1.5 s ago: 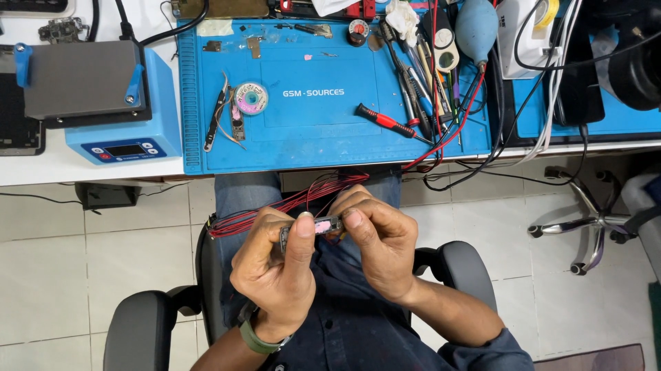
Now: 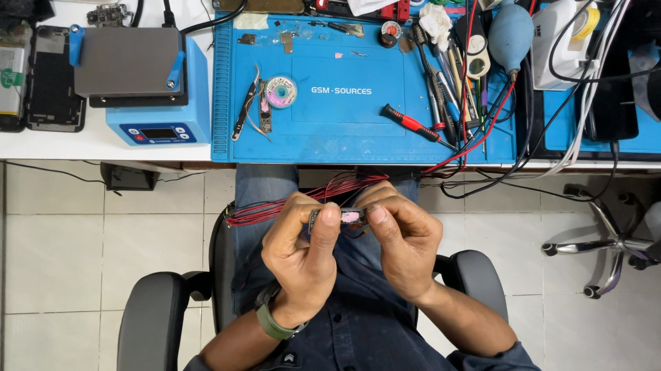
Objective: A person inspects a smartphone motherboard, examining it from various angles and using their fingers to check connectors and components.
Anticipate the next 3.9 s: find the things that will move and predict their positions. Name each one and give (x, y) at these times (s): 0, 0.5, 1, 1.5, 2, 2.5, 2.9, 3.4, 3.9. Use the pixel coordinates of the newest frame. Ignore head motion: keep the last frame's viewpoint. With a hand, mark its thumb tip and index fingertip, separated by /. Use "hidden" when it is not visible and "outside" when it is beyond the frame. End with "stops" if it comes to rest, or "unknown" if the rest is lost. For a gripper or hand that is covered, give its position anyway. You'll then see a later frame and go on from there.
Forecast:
smartphone motherboard: (345, 216) (337, 210) (336, 209) stops
left hand: (338, 210)/(334, 225) (351, 204)/(338, 216) (351, 204)/(338, 217) (350, 203)/(337, 219) (347, 200)/(331, 223) (346, 199)/(330, 222) (347, 199)/(331, 221) (339, 207)/(335, 212) (323, 200)/(333, 202)

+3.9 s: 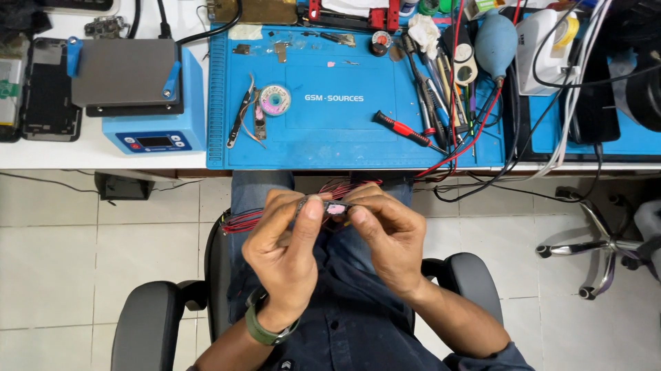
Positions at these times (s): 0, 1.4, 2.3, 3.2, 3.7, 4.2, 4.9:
smartphone motherboard: (329, 207) (323, 220) (326, 206) (330, 208) (324, 204) (322, 204) (319, 206)
left hand: (316, 202)/(326, 205) (315, 214)/(320, 211) (310, 206)/(313, 209) (316, 207)/(317, 210) (334, 202)/(327, 210) stops
right hand: (355, 213)/(347, 215) (337, 240)/(333, 231) (350, 217)/(355, 209) (356, 219)/(357, 214) (351, 223)/(352, 218) (351, 221)/(353, 219) (359, 218)/(350, 216)

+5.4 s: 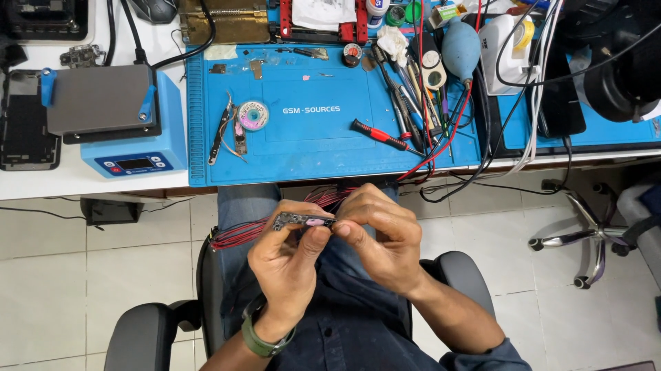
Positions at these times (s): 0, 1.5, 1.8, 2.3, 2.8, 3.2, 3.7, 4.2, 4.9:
smartphone motherboard: (307, 221) (305, 220) (303, 222) (301, 221) (300, 220) (307, 212) (299, 221) (291, 221) (296, 216)
left hand: (323, 227)/(326, 224) (296, 229)/(291, 187) (294, 230)/(285, 197) (303, 234)/(279, 197) (302, 233)/(278, 195) (318, 236)/(286, 186) (299, 238)/(265, 189) (294, 235)/(261, 193) (299, 229)/(267, 189)
right hand: (336, 227)/(339, 231) (331, 253)/(327, 251) (318, 262)/(322, 253) (325, 256)/(333, 242) (324, 256)/(332, 233) (330, 253)/(347, 226) (349, 268)/(395, 252) (328, 251)/(349, 253) (330, 244)/(348, 244)

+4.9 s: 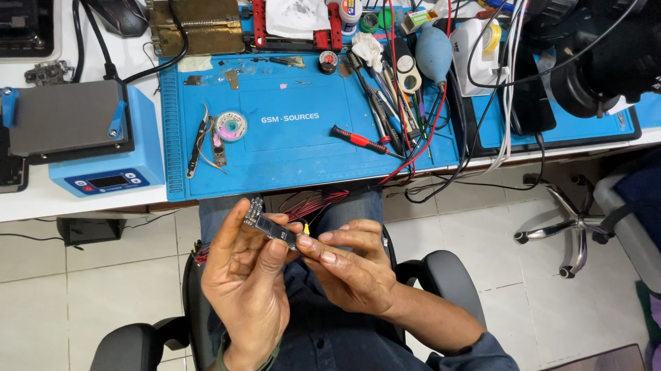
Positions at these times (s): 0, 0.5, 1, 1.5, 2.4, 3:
smartphone motherboard: (275, 230) (281, 227) (311, 211) (299, 217) (321, 220) (327, 231)
left hand: (279, 243)/(244, 204) (281, 236)/(245, 198) (287, 226)/(280, 203) (286, 220)/(290, 224) (305, 241)/(308, 225) (312, 258)/(318, 242)
right hand: (311, 256)/(327, 256) (310, 252)/(320, 241) (348, 203)/(340, 200) (319, 223)/(319, 219) (341, 215)/(342, 219) (342, 223)/(342, 228)

